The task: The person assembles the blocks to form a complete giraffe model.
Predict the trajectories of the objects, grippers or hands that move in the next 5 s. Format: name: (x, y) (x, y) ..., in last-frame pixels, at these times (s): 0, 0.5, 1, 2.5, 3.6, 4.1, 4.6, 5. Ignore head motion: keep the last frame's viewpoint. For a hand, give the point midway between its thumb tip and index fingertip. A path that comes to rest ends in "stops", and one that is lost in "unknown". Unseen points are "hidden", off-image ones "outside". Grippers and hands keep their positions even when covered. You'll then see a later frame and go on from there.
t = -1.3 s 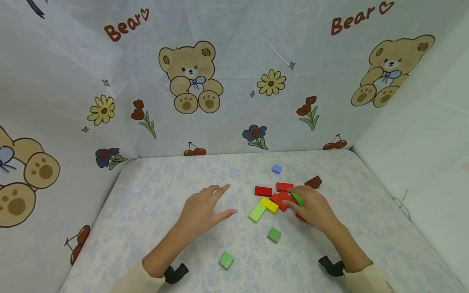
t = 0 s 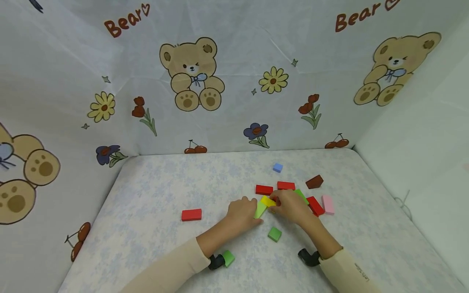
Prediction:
light green rectangular block: (260, 210) (253, 212) (235, 212) (229, 212) stops
yellow rectangular block: (269, 203) (269, 204) (263, 207) (248, 211) stops
left hand: (260, 217) (250, 215) (235, 216) (229, 215) (227, 214) stops
right hand: (273, 207) (273, 210) (268, 211) (251, 214) (248, 213) (253, 208) (273, 190) (287, 185)

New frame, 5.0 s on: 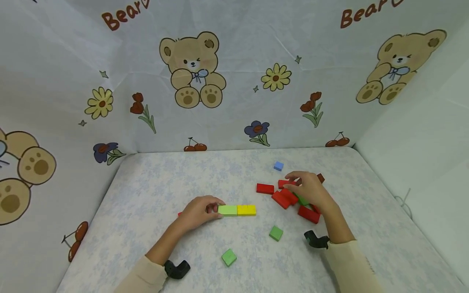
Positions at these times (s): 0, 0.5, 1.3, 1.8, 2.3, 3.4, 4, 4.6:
red rectangular block: (287, 184) (287, 184) (286, 184) (286, 183) (279, 185) (248, 214) (238, 224) (237, 225)
right hand: (289, 184) (296, 180) (292, 187) (291, 184) (285, 188) (253, 218) (242, 227) (243, 229)

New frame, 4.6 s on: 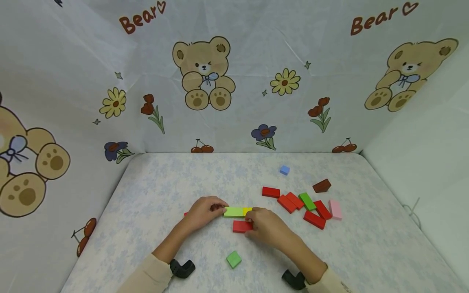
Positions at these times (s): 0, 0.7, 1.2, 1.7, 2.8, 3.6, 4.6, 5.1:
red rectangular block: (243, 227) (243, 227) (241, 227) (236, 224) (234, 221) stops
right hand: (249, 231) (254, 234) (252, 233) (248, 231) (247, 230) (267, 200) (276, 195) (273, 202)

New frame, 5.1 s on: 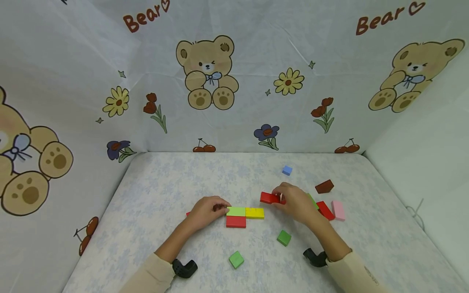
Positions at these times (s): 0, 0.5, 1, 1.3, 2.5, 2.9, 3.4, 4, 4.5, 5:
dark red rectangular block: (270, 199) (263, 217) (260, 225) (259, 226) (257, 223) stops
right hand: (276, 203) (268, 221) (264, 228) (269, 231) (268, 232) (267, 232) (277, 211) (294, 204) (291, 207) (288, 208)

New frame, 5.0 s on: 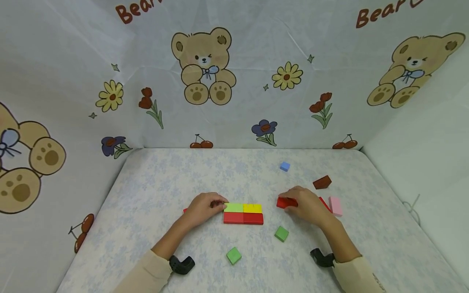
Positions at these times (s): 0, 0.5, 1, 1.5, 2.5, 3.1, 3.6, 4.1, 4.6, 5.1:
red rectangular block: (287, 203) (285, 210) (285, 210) (282, 209) (251, 227) (236, 231) (229, 233) stops
right hand: (286, 204) (284, 208) (289, 211) (286, 213) (256, 231) (241, 236) (234, 237) stops

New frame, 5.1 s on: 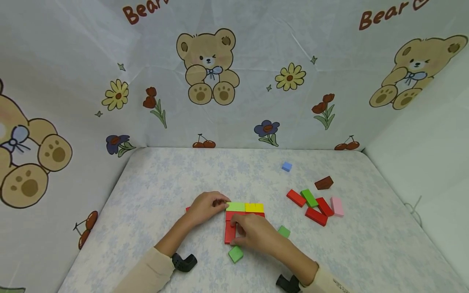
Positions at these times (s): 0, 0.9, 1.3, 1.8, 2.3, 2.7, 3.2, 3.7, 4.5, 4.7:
red rectangular block: (296, 198) (296, 198) (296, 198) (295, 201) (291, 202) (291, 202) (290, 202) (284, 200) (276, 209) (274, 216)
right hand: (234, 238) (278, 193) (293, 193) (292, 197) (292, 202) (293, 204) (294, 205) (288, 202) (280, 213) (278, 219)

